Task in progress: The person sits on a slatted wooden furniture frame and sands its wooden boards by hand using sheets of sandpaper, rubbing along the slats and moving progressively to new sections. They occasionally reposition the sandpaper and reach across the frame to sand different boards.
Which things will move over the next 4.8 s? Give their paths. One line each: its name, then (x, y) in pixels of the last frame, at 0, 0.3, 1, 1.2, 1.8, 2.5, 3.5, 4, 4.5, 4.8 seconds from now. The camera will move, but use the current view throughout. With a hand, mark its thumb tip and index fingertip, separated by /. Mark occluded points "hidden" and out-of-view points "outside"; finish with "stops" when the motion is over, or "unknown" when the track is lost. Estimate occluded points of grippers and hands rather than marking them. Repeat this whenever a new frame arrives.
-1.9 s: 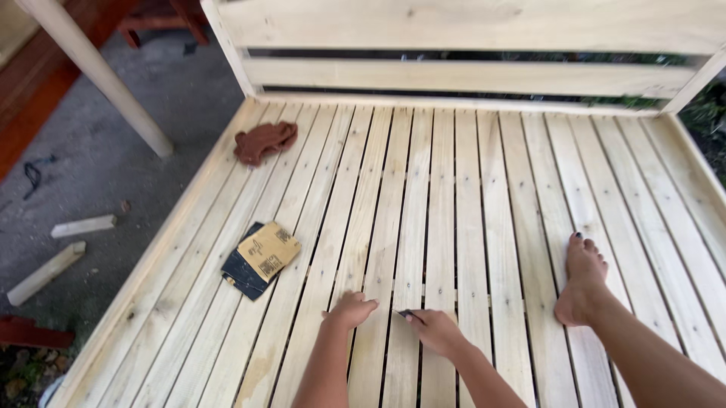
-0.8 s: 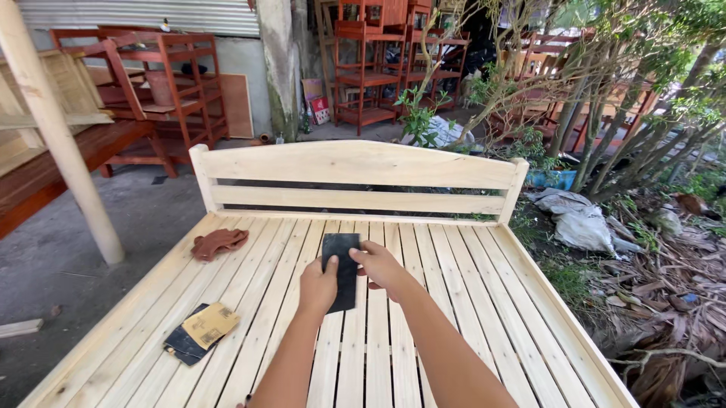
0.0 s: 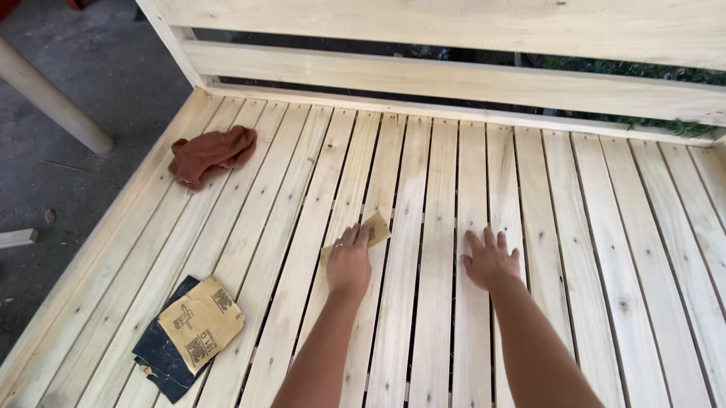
folded black and tan sandpaper: (358, 238) (373, 243) (397, 175) (403, 167) (383, 209) (419, 229) (410, 208) (427, 273) (411, 165) (412, 256)
left hand: (358, 247)/(363, 227) (379, 254)/(386, 228) (413, 183)/(413, 166) (419, 176)/(418, 161) (403, 218)/(391, 199) (440, 240)/(424, 217) (430, 219)/(417, 197) (448, 281)/(433, 253) (431, 170)/(419, 154) (432, 268)/(419, 242)
right hand: (464, 257)/(469, 231) (435, 227)/(437, 201) (448, 234)/(461, 211) (454, 242)/(467, 217) (434, 225)/(448, 202) (463, 193)/(468, 171) (474, 192)/(485, 168) stops

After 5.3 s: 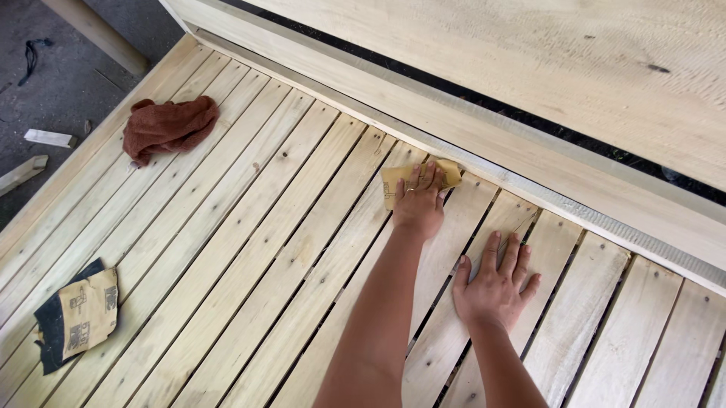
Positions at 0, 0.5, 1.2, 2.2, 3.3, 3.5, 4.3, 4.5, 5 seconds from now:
folded black and tan sandpaper: (420, 181) (408, 293) (387, 341) (430, 202) (391, 301) (389, 289) (397, 252) (393, 233) (393, 226)
left hand: (439, 194)/(437, 168) (421, 320)/(429, 285) (401, 367)/(408, 329) (446, 221)/(448, 194) (401, 327)/(408, 292) (400, 314)/(408, 280) (392, 245)/(394, 247) (396, 211)/(393, 221) (392, 214)/(388, 215)
right hand: (466, 259)/(501, 232) (490, 272)/(502, 242) (494, 274)/(503, 237) (488, 280)/(498, 241) (484, 277)/(495, 238) stops

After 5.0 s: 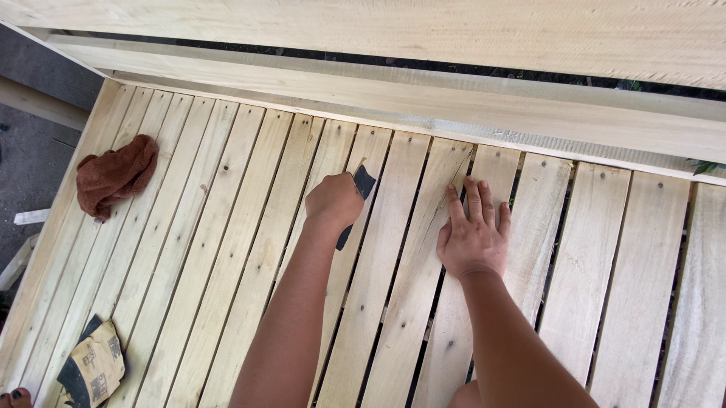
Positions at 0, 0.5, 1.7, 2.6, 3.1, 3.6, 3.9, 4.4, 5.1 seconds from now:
folded black and tan sandpaper: (355, 204) (375, 182) (376, 190) (382, 181) (383, 178) (378, 192) (383, 178) (375, 186) (328, 277)
left hand: (350, 193)/(349, 195) (370, 178)/(372, 174) (374, 198)/(378, 181) (377, 194)/(383, 185) (376, 188)/(381, 176) (370, 205)/(377, 194) (378, 188)/(384, 178) (383, 177)/(393, 167) (318, 294)/(326, 274)

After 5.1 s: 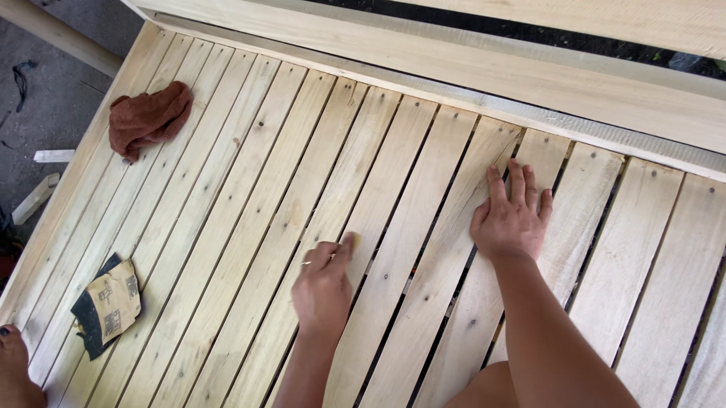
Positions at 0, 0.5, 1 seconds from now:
folded black and tan sandpaper: (349, 246) (390, 200) (315, 275)
left hand: (337, 261)/(348, 243) (418, 210)/(413, 183) (341, 284)/(334, 254)

